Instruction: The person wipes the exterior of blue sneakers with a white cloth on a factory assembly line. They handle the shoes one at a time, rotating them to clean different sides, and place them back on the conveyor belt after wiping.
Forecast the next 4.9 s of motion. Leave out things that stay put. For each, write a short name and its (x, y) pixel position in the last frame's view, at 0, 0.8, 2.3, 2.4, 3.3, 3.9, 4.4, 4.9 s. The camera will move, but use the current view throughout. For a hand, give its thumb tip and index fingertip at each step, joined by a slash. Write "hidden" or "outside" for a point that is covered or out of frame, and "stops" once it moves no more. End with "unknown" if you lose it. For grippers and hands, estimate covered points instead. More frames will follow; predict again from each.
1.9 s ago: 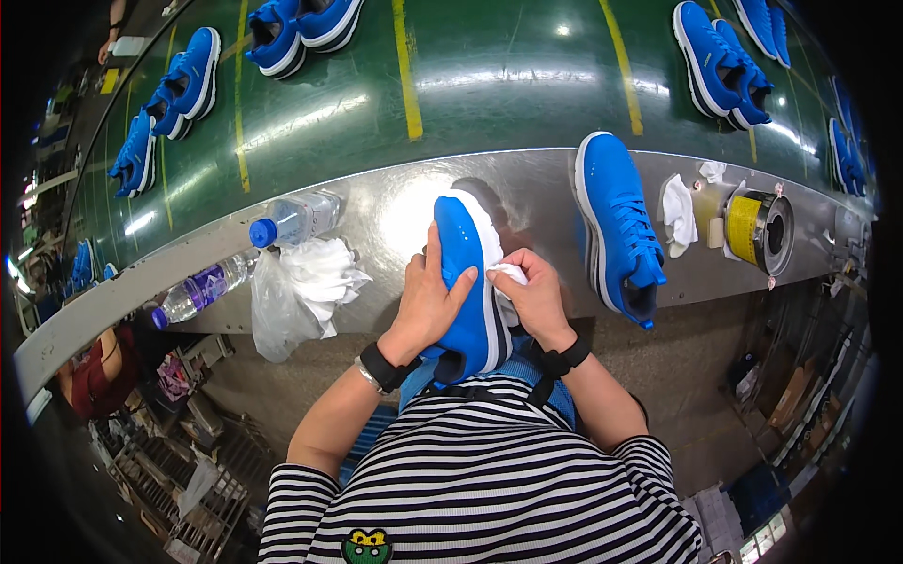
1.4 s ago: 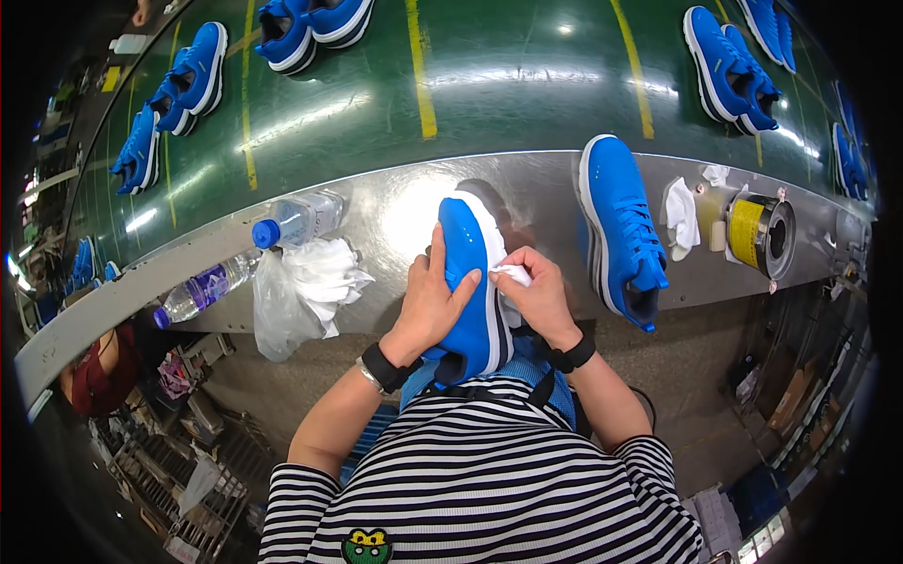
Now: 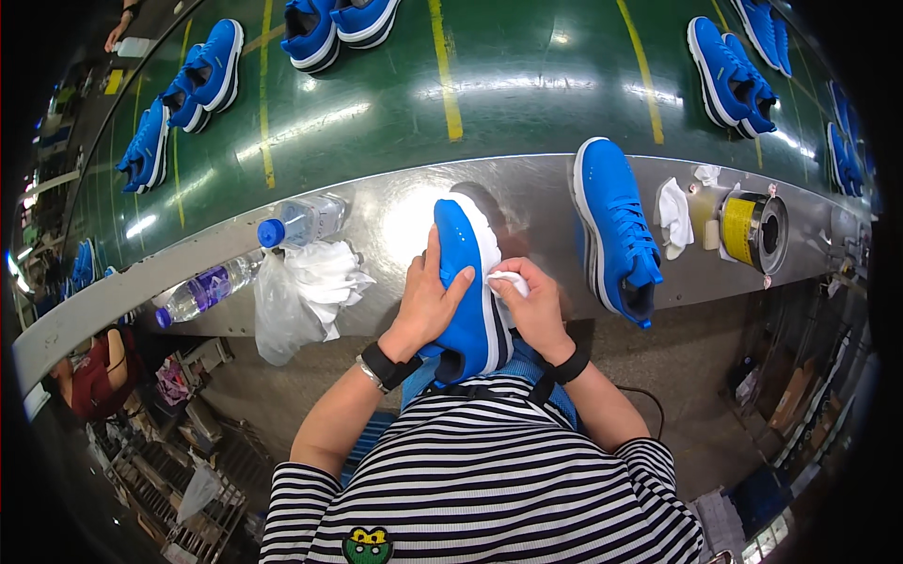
blue sneaker with white sole: (470, 290) (469, 292) (460, 325) stops
white wiping cloth: (511, 282) (512, 252) (504, 270) stops
left hand: (468, 275)/(429, 226) (469, 271)/(430, 224) (468, 273)/(438, 244) stops
right hand: (495, 282)/(496, 275) (503, 244)/(510, 242) (490, 273)/(496, 267) (490, 274)/(496, 269) (492, 276)/(500, 277) (491, 283)/(499, 284) (490, 273)/(499, 275) (489, 271)/(497, 269)

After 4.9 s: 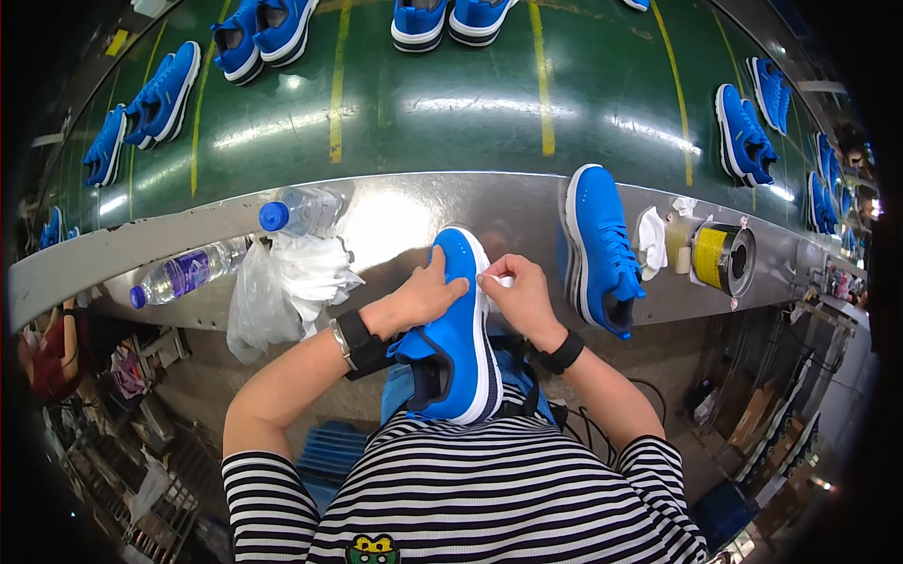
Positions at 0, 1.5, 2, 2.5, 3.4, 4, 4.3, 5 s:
blue sneaker with white sole: (457, 329) (502, 274) (502, 274) (502, 274) (502, 274) (515, 285) (501, 335) (485, 324)
white wiping cloth: (498, 282) (515, 352) (452, 287) (448, 281) (588, 315) (542, 293) (540, 286) (524, 276)
clear plastic bottle with blue cap: (303, 211) (303, 211) (344, 206) (344, 197) (304, 216) (306, 224) stops
left hand: (464, 283)/(430, 251) (322, 238)/(263, 227) (379, 237)/(403, 203) (381, 227)/(436, 218) (312, 215)/(271, 190) (491, 265)/(443, 204) (471, 278)/(446, 240) (476, 275)/(449, 247)
right hand: (483, 279)/(490, 278) (510, 326)/(504, 323) (442, 263)/(437, 257) (443, 251)/(436, 246) (580, 302)/(577, 297) (532, 284)/(532, 283) (529, 280)/(531, 274) (515, 272)/(514, 264)

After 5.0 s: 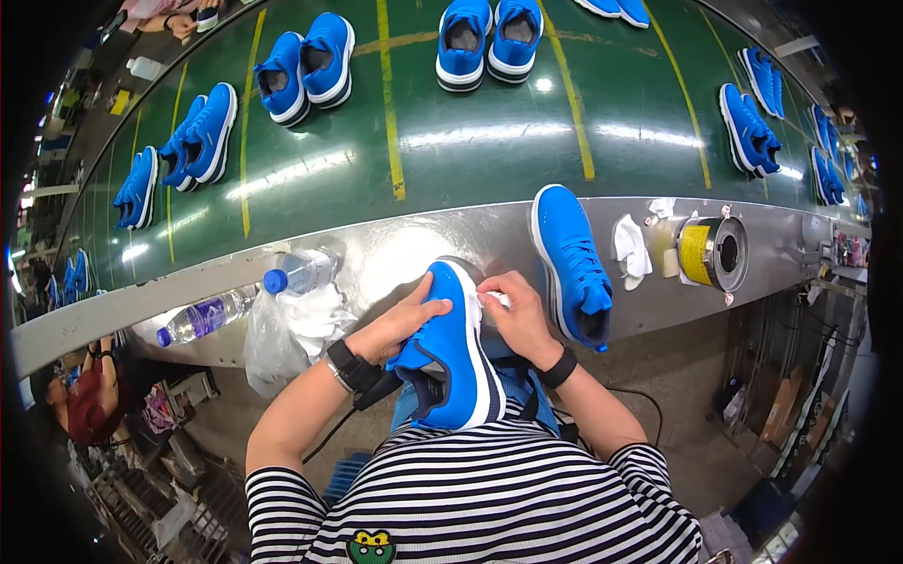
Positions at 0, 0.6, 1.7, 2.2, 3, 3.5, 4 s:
white wiping cloth: (495, 300) (480, 314) (478, 313) (477, 315) stops
right hand: (486, 298)/(484, 290) (478, 311)/(473, 304) (480, 310)/(475, 304) (479, 313)/(475, 307) stops

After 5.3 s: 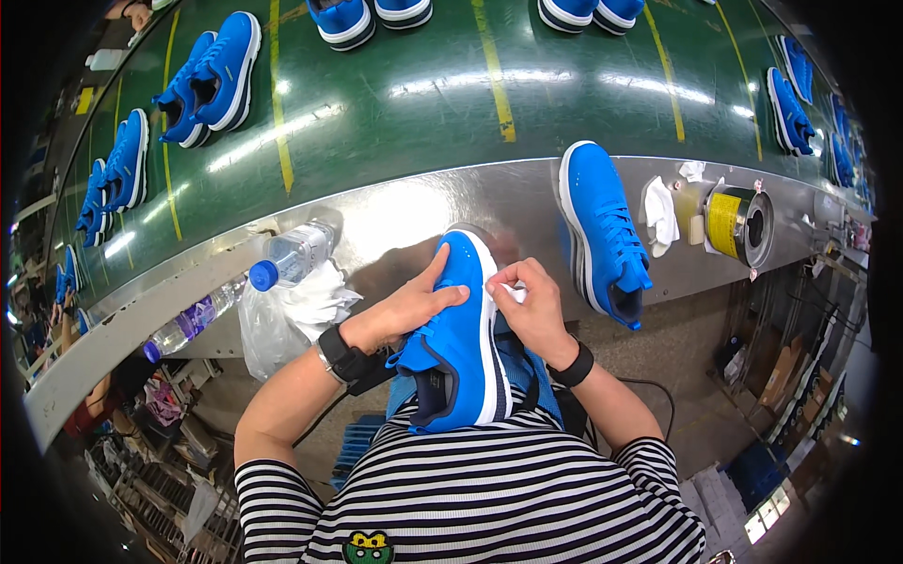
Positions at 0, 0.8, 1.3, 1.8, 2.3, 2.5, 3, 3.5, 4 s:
white wiping cloth: (511, 292) (511, 294) (509, 291) (514, 295) (509, 303) (506, 306) (508, 304) (506, 303) (504, 310)

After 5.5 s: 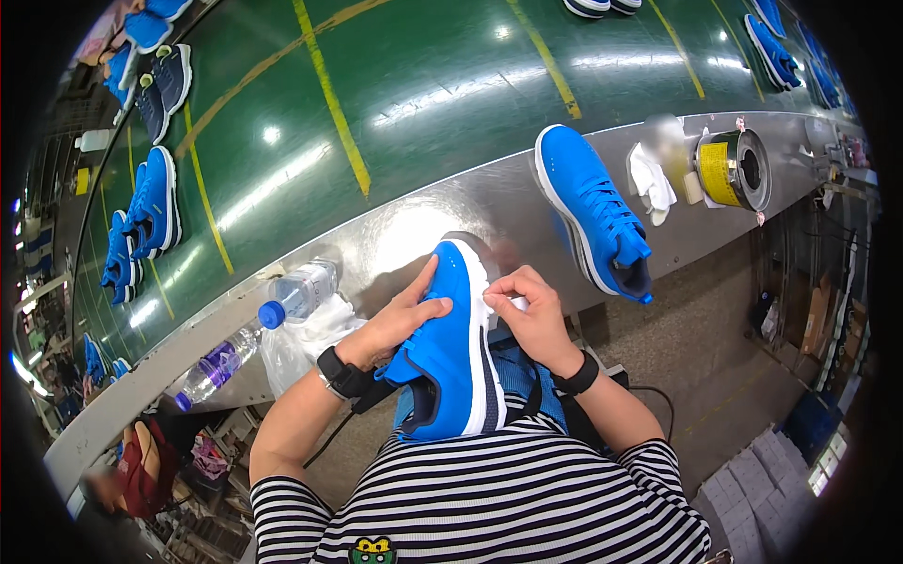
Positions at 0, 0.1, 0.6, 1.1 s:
blue sneaker with white sole: (450, 343) (450, 343) (454, 322) (497, 255)
white wiping cloth: (505, 306) (502, 305) (550, 347) (690, 247)
left hand: (450, 302)/(436, 262) (450, 302)/(435, 261) (453, 288)/(440, 232) (503, 236)/(468, 173)
right hand: (490, 300)/(491, 297) (485, 297)/(486, 294) (555, 319)/(557, 316) (696, 231)/(700, 214)

